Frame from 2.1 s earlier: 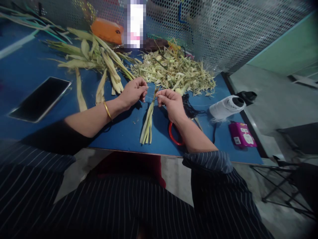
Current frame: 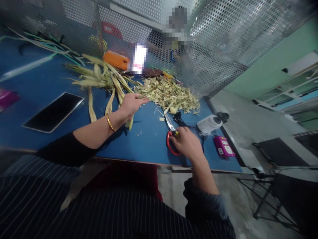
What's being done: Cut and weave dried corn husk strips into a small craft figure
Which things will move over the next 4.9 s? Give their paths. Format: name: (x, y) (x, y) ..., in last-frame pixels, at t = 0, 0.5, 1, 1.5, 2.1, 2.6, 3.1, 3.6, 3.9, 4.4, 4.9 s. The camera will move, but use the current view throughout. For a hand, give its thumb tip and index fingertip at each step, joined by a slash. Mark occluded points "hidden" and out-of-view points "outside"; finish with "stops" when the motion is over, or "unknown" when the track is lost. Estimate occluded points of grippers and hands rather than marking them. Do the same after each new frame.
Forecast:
tied bundle of corn husk strips: (134, 112) (133, 109) (134, 107) (134, 107) (133, 109) (137, 117) (136, 117) (139, 117) (138, 121) (159, 84) (154, 85)
scissors with red and yellow handles: (173, 133) (177, 132) (165, 130) (159, 128) (163, 125) (160, 131) stops
left hand: (149, 100)/(146, 101) (148, 98)/(146, 101) (148, 97)/(145, 102) (146, 98)/(145, 102) (149, 99)/(146, 101) (155, 107)/(151, 108) (150, 99)/(149, 103) (149, 100)/(149, 99) (152, 107)/(152, 107) (154, 107)/(155, 101) (155, 105)/(151, 110)
right hand: (171, 135)/(174, 130) (178, 139)/(181, 127) (181, 128)/(155, 129) (173, 119)/(150, 125) (160, 121)/(154, 123) (150, 112)/(151, 114) (163, 96)/(161, 98) (166, 96)/(163, 92) (156, 105)/(150, 100) (156, 105)/(160, 103) (156, 105)/(157, 103)

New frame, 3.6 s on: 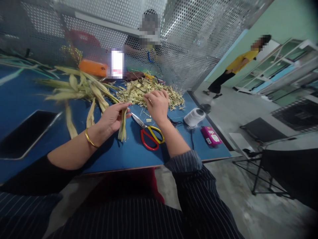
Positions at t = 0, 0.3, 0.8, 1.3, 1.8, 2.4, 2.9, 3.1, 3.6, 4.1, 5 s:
tied bundle of corn husk strips: (123, 123) (123, 127) (137, 87) (132, 89) (144, 95) (146, 98) (138, 100) (130, 107) (135, 105) (137, 108) (129, 105)
left hand: (130, 105)/(130, 103) (135, 111)/(134, 111) (136, 110)/(137, 104) (137, 108)/(134, 114) (141, 116)/(142, 120) (141, 118)/(142, 121) (137, 110)/(140, 113) (132, 108)/(135, 111) (137, 110)/(139, 115) (141, 113)/(142, 117) (134, 105)/(137, 108)
right hand: (147, 97)/(144, 94) (138, 108)/(132, 104) (139, 108)/(142, 106) (138, 108)/(140, 106) (139, 107)/(143, 111) (139, 107)/(145, 110) (143, 105)/(144, 107) (133, 120)/(131, 123) (143, 105)/(143, 107) (143, 107)/(145, 113) (138, 111)/(140, 120)

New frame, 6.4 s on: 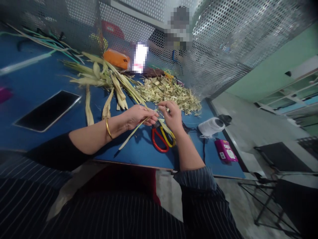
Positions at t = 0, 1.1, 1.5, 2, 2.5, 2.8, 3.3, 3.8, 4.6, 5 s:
tied bundle of corn husk strips: (153, 115) (154, 115) (144, 108) (146, 109) (158, 112) (159, 112) (158, 110) (149, 106) (159, 112) (157, 110)
left hand: (156, 113)/(158, 116) (156, 116)/(157, 118) (147, 104)/(150, 102) (151, 108)/(154, 104) (158, 111)/(159, 114) (158, 111)/(159, 112) (160, 115)/(162, 111) (153, 105)/(152, 103) (159, 117)/(160, 118) (155, 115)/(157, 117)
right hand: (162, 105)/(160, 107) (156, 109)/(154, 113) (146, 123)/(145, 122) (143, 123)/(137, 122) (162, 106)/(162, 115) (163, 106)/(162, 114) (164, 106)/(164, 115) (157, 116)/(149, 111) (162, 107)/(166, 115) (161, 108)/(162, 111)

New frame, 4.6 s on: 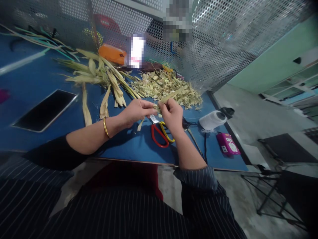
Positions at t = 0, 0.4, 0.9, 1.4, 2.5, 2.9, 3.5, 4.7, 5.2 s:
left hand: (157, 112)/(158, 113) (153, 110)/(155, 113) (155, 111)/(154, 117) (153, 104)/(152, 105) (156, 104)/(152, 104) (154, 105)/(149, 101) (153, 104)/(149, 101) (154, 107)/(155, 105) (156, 111)/(159, 110)
right hand: (160, 102)/(165, 110) (159, 103)/(160, 106) (155, 106)/(157, 113) (159, 109)/(159, 107) (168, 100)/(163, 99) (163, 101)/(160, 103) (160, 110)/(159, 116) (155, 105)/(156, 104) (160, 86)/(162, 92)

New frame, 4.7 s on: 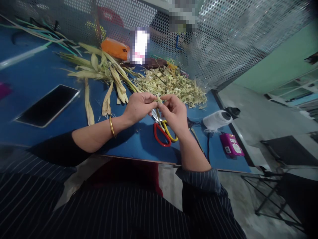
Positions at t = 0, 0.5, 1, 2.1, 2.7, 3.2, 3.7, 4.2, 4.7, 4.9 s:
tied bundle of corn husk strips: (159, 102) (162, 104) (163, 107) (156, 105) (150, 101) (148, 104) (149, 102) (149, 100) (151, 99) (153, 101)
left hand: (158, 105)/(159, 102) (160, 109)/(163, 109) (164, 109)/(164, 111) (161, 103)/(161, 105) (155, 92)/(157, 99) (152, 94)/(156, 97) (154, 93)/(156, 96) (154, 95)/(154, 95) (156, 98)/(156, 99) (158, 100)/(160, 101)
right hand: (159, 103)/(160, 102) (164, 83)/(166, 89) (183, 77)/(179, 85) (159, 99)/(160, 106) (147, 113)/(143, 111) (144, 120)/(144, 123) (143, 122)/(145, 122) (156, 105)/(160, 115) (158, 106)/(159, 114) (162, 102)/(162, 99)

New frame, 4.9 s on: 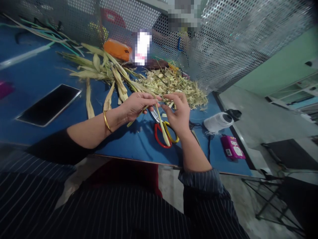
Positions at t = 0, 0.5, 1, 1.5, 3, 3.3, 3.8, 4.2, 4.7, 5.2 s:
tied bundle of corn husk strips: (154, 102) (154, 105) (154, 108) (159, 109) (156, 104) (156, 104) (155, 97) (153, 100) (162, 102) (159, 104)
left hand: (159, 101)/(161, 102) (161, 106)/(158, 108) (160, 115)/(159, 118) (162, 109)/(160, 112) (159, 104)/(160, 103) (158, 104)/(159, 101) (157, 97)/(156, 96) (158, 98)/(156, 99) (156, 100)/(156, 103) (161, 101)/(160, 107)
right hand: (164, 103)/(163, 100) (164, 103)/(163, 107) (156, 106)/(157, 108) (170, 99)/(169, 103) (152, 116)/(149, 119) (152, 118)/(150, 121) (158, 109)/(158, 102) (159, 110)/(158, 114) (170, 103)/(167, 105) (165, 105)/(161, 105)

